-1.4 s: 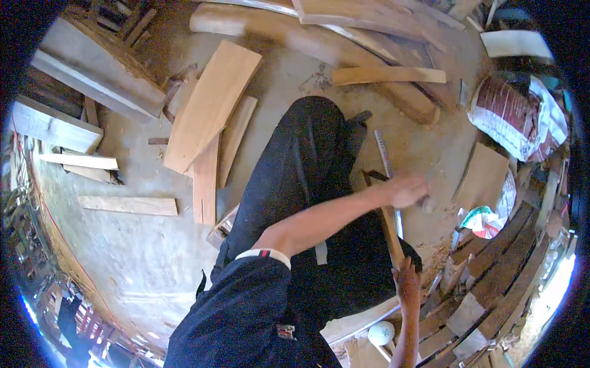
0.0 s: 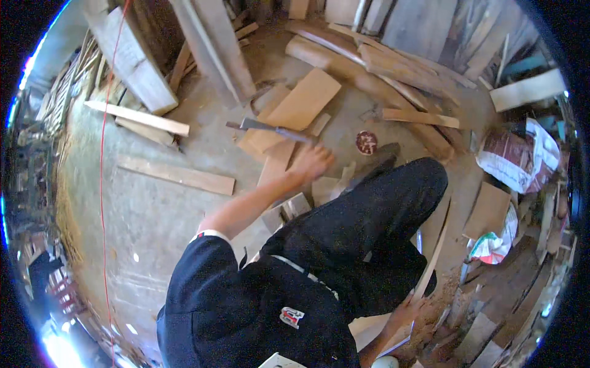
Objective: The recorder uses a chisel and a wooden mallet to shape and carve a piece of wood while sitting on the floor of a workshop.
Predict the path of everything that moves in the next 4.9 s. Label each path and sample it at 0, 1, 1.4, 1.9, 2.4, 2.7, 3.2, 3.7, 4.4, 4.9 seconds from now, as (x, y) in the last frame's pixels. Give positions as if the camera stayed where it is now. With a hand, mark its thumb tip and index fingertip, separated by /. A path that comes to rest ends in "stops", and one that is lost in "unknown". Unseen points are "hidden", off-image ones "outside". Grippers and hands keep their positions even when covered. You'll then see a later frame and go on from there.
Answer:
long narrow wooden slat: (433, 258) (422, 253) (415, 238) (406, 238) (413, 233) (411, 250) (412, 243) (409, 269) (411, 245) (408, 255)
white sanding sheet: hidden (457, 191) (427, 196) (421, 194) (446, 188) (453, 207) (418, 191) (455, 234) (414, 212) (403, 248)
hammer with dark handle: (274, 131) (452, 224) stops
left hand: (326, 167)/(331, 156) (432, 240)/(440, 236) (425, 194)/(435, 197) (411, 184)/(418, 188) (445, 177)/(451, 175) (427, 242)/(435, 246) (420, 184)/(430, 179) (416, 277)/(437, 277) (420, 205)/(423, 204) (405, 238)/(410, 236)
right hand: (414, 294)/(426, 296) (408, 283)/(417, 287) (405, 281)/(416, 285) (400, 282)/(411, 283) stops

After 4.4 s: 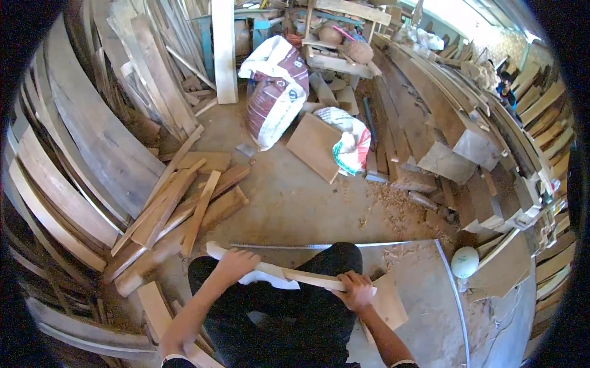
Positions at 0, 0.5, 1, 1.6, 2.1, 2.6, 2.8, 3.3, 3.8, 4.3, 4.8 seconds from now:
long narrow wooden slat: (300, 276) (308, 282) (291, 279) (291, 286) (292, 284) (296, 282) (297, 284) (298, 284) (305, 282) (298, 281) (326, 192)
white sanding sheet: (261, 273) (299, 285) (250, 277) (252, 291) (235, 290) (242, 284) (242, 286) (250, 284) (264, 278) (238, 257) (215, 246)
left hand: (255, 265)/(256, 261) (289, 282)/(289, 277) (246, 275)/(245, 267) (241, 283)/(244, 277) (225, 286)/(232, 274) (229, 283)/(241, 272) (227, 287)/(241, 275) (238, 285)/(246, 276) (245, 278)/(250, 268) (209, 253)/(221, 250) (218, 269)/(219, 251)
right hand: (333, 291)/(341, 278) (332, 293)/(339, 280) (334, 294)/(341, 278) (336, 294)/(344, 281) (337, 291)/(346, 281) (336, 290)/(348, 281) (335, 291)/(348, 281) (335, 293)/(346, 277) (334, 290)/(349, 282) (335, 291)/(348, 281) (335, 248)/(336, 239)

